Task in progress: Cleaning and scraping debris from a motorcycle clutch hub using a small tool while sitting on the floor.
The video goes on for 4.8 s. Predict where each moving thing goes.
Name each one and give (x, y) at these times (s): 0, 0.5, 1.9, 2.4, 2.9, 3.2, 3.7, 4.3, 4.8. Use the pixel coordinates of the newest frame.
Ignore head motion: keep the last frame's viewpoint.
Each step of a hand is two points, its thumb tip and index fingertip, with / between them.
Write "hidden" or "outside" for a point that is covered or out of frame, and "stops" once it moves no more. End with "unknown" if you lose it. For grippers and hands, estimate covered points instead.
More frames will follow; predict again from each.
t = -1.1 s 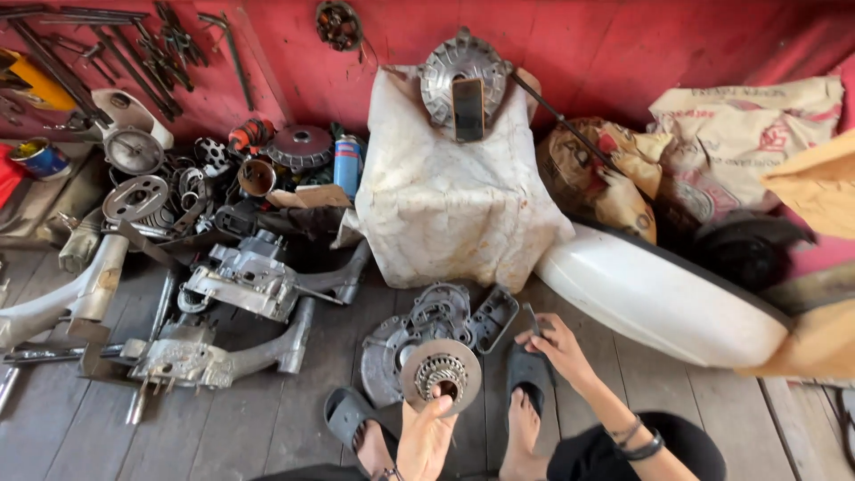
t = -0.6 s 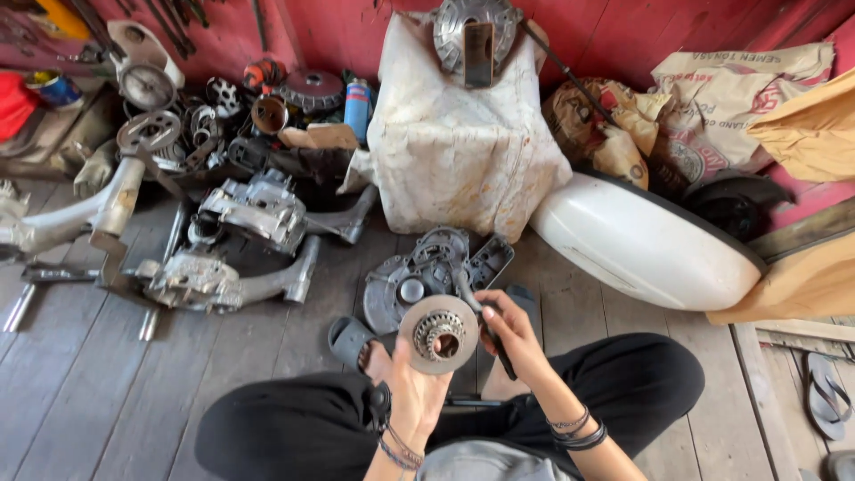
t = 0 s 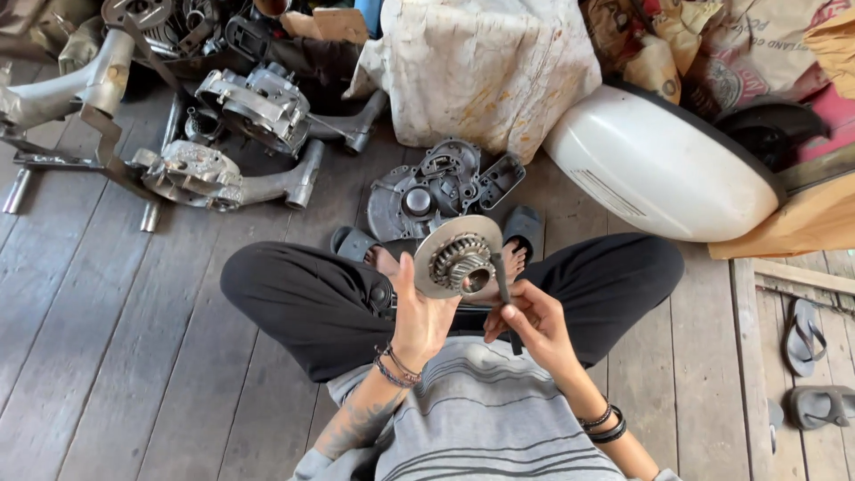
round metal clutch hub with gear: (460, 259) (464, 268) (476, 297) (453, 293) (462, 293) (460, 296) (468, 295) (470, 291) (453, 268)
small dark cleaning brush: (506, 302) (510, 315) (530, 294) (519, 288) (508, 290) (515, 278) (515, 275) (516, 264) (543, 246)
left hand: (404, 250)/(449, 235) (407, 263)/(456, 242) (444, 290)/(500, 301) (417, 283)/(469, 276) (436, 280)/(480, 275) (446, 282)/(474, 277) (448, 283)/(479, 276) (438, 296)/(487, 298) (411, 269)/(436, 244)
right hand: (502, 308)/(493, 301) (509, 313)/(497, 322) (521, 286)/(503, 284) (522, 289)/(499, 287) (507, 289)/(490, 287) (519, 277)/(507, 268) (505, 282)/(509, 271) (509, 265)/(517, 263) (538, 282)/(510, 252)

